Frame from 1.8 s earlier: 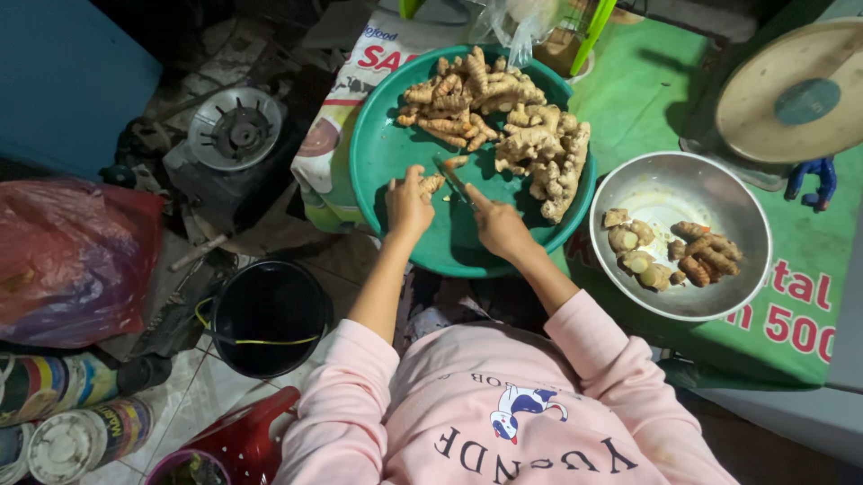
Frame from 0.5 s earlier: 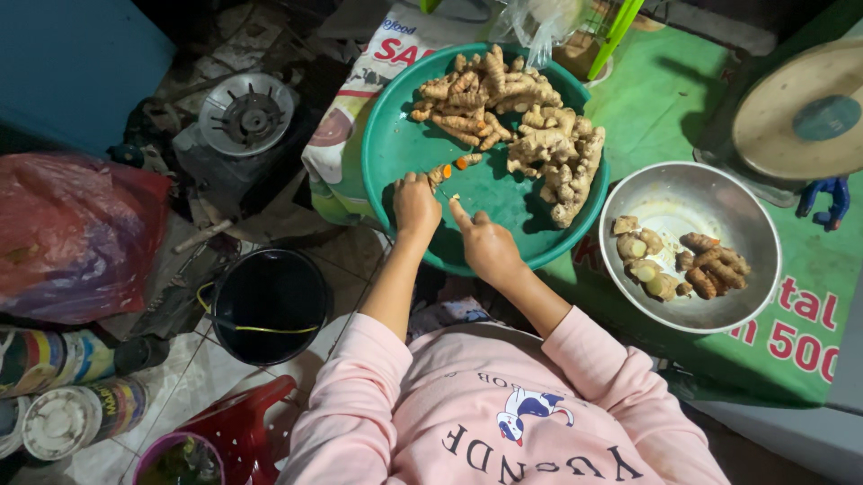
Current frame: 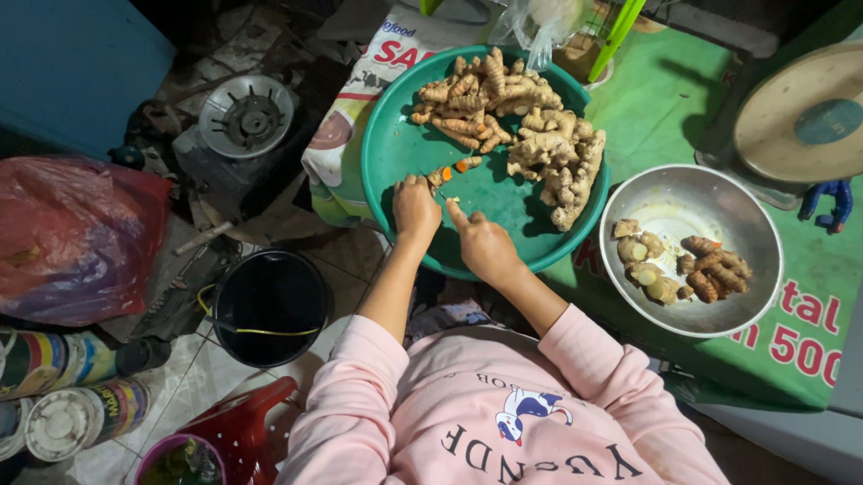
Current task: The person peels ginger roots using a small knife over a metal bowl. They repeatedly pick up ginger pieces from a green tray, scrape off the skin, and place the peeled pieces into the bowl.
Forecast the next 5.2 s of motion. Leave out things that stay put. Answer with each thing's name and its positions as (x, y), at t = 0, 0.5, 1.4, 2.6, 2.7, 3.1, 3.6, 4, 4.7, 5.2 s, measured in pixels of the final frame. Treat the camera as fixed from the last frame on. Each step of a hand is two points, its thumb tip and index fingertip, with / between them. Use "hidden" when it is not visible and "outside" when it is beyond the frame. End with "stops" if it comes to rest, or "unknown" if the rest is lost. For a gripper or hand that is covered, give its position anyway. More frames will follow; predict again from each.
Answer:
small knife: (442, 197) (441, 196) (461, 199) (479, 197) stops
turmeric root piece: (437, 176) (438, 178) (452, 169) (497, 184) (497, 192) (496, 177) (490, 196) (508, 209) (700, 243) (700, 268)
left hand: (431, 198)/(427, 191) (428, 193)/(425, 189) (439, 196)/(431, 190) (459, 170)/(458, 158) (455, 167)/(457, 155) (495, 189)/(491, 156) (464, 167)/(459, 151) (480, 205)/(485, 183) (544, 245)/(543, 216) (546, 240)/(547, 213)
right hand: (472, 236)/(452, 200) (468, 233)/(449, 196) (496, 225)/(475, 198) (494, 177)/(490, 173) (505, 180)/(494, 182) (508, 169)/(480, 174) (502, 175)/(489, 176) (516, 195)/(509, 181) (682, 259)/(684, 241) (716, 278)/(706, 266)

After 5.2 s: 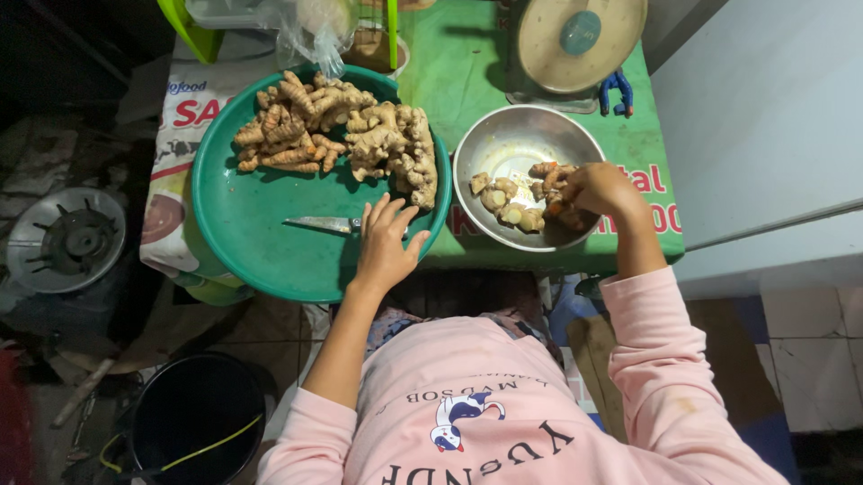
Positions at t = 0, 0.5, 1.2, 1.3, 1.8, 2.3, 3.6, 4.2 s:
small knife: (340, 225) (340, 225) (340, 225) (340, 225) (327, 231) (341, 209) (295, 235) (290, 237)
turmeric root piece: (564, 199) (550, 214) stops
slender turmeric root piece: (545, 170) (548, 168) (462, 160) (402, 193) (274, 221) (285, 218) (287, 223) (283, 229)
left hand: (425, 235)/(415, 209) (422, 233)/(412, 208) (397, 210)/(384, 188) (390, 209)/(375, 184) (286, 217)/(273, 214) (300, 220)/(283, 209) (296, 234)/(291, 228) (297, 236)/(291, 231)
right hand: (579, 202)/(568, 195) (563, 170)/(569, 154) (492, 156)/(487, 142) (437, 178)/(429, 164) (355, 227)/(349, 204) (368, 215)/(362, 199) (347, 255)/(315, 227) (342, 258)/(305, 230)

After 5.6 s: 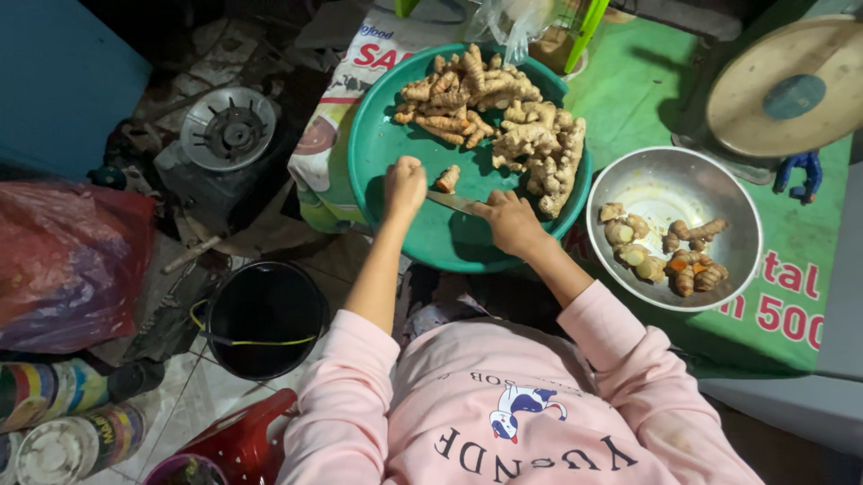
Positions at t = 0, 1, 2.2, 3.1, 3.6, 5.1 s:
small knife: (465, 206) hidden (481, 217) stops
slender turmeric root piece: (446, 179) (471, 187) (688, 228) hidden hidden hidden
left hand: (417, 165)/(416, 161) (461, 174)/(466, 165) (510, 208)/(505, 189) (497, 226)/(492, 209) (513, 231)/(501, 220) (476, 232)/(468, 222)
right hand: (497, 222)/(465, 203) (483, 187)/(484, 165) (683, 244)/(690, 224) (626, 230)/(626, 204) (548, 243)/(548, 205) (508, 193)/(547, 133)

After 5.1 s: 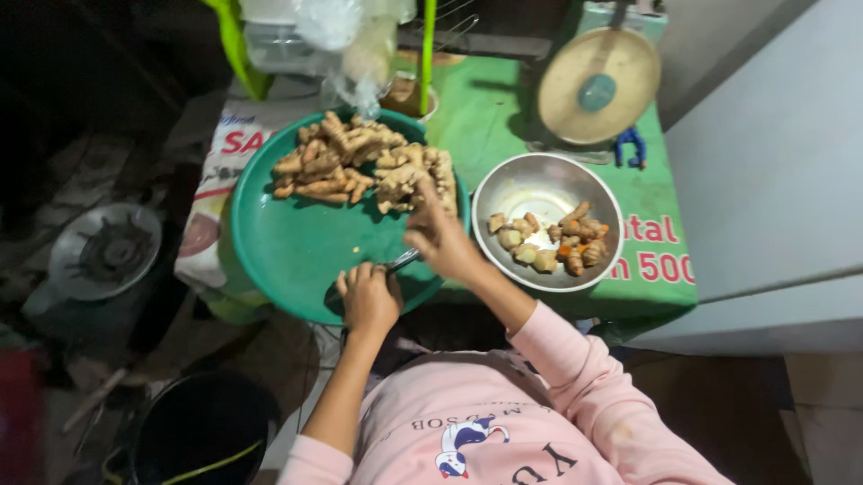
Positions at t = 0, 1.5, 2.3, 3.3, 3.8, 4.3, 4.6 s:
bunch of turmeric roots: (318, 168) (318, 168) (302, 174) (288, 183) stops
left hand: (393, 277)/(385, 269) (381, 247)/(372, 235) (365, 193)/(352, 131) (354, 172)/(323, 149) (415, 205)/(416, 167) (382, 207)/(359, 186) (387, 221)/(359, 189)
right hand: (408, 235)/(425, 174) (405, 273)/(399, 257) (405, 277)/(398, 264) (402, 278)/(395, 265) (427, 241)/(431, 195) (435, 234)/(425, 193) (431, 230)/(420, 187)

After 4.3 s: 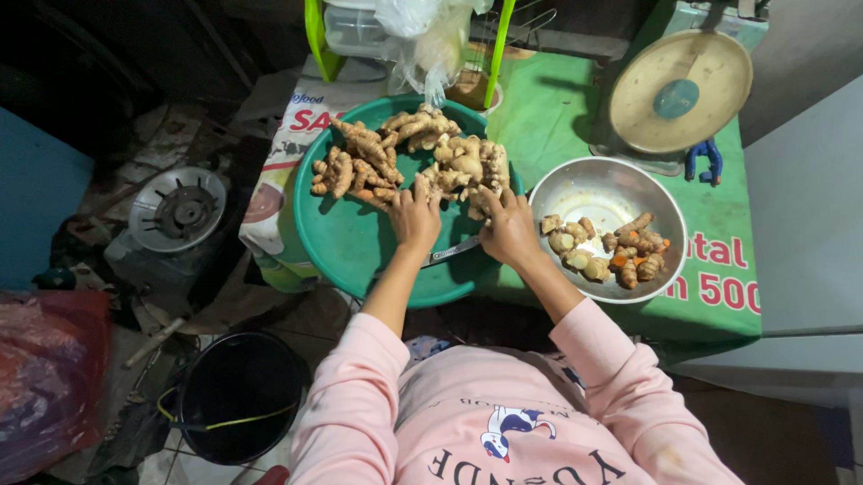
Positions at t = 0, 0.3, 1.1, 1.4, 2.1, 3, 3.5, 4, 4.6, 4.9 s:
small knife: (448, 252) (448, 252) (448, 252) (448, 252) (448, 252) (448, 252) (448, 252) (448, 252) (382, 243) (394, 232)
round green plastic tray: (409, 201) (409, 201) (399, 199) (389, 197) (353, 190) stops
large knobby ginger clump: (473, 171) (469, 166) (393, 147) stops
left hand: (437, 196)/(418, 173) (440, 210)/(417, 176) (401, 314)/(383, 289) (405, 307)/(383, 290) (395, 290)/(369, 284) (397, 286)/(369, 275) (397, 288)/(370, 276) (402, 291)/(374, 281) (408, 263)/(380, 252) (402, 257)/(377, 232)
right hand: (488, 228)/(485, 185) (485, 224)/(479, 179) (425, 299)/(442, 281) (428, 303)/(444, 278) (419, 279)/(427, 255) (421, 276)/(426, 249) (419, 277)/(425, 252) (423, 284)/(430, 257) (426, 224)/(403, 202) (417, 222)/(412, 217)

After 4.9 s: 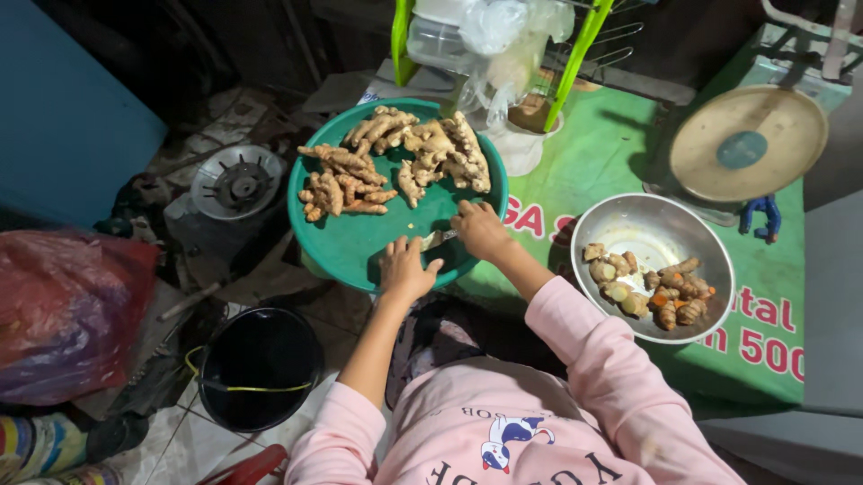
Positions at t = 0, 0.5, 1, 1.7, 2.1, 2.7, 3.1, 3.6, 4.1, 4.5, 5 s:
small knife: (442, 236) (516, 226) (518, 202) (476, 197) (464, 193) stops
left hand: (439, 263)/(419, 236) (464, 194)/(463, 156) (473, 203)/(473, 180) (447, 240)/(453, 212) (447, 244)/(450, 214) (446, 245)/(449, 216) (449, 243)/(447, 218) (452, 243)/(447, 222) (462, 250)/(446, 233) (460, 250)/(445, 238) (458, 248)/(445, 246)
right hand: (459, 232)/(454, 227) (508, 240)/(517, 226) (512, 243)/(521, 226) (475, 234)/(480, 200) (461, 240)/(463, 207) (452, 248)/(455, 214) (454, 247)/(455, 222) (462, 248)/(459, 227) (491, 291)/(492, 248) (565, 253)/(593, 215) (606, 250)/(638, 219)

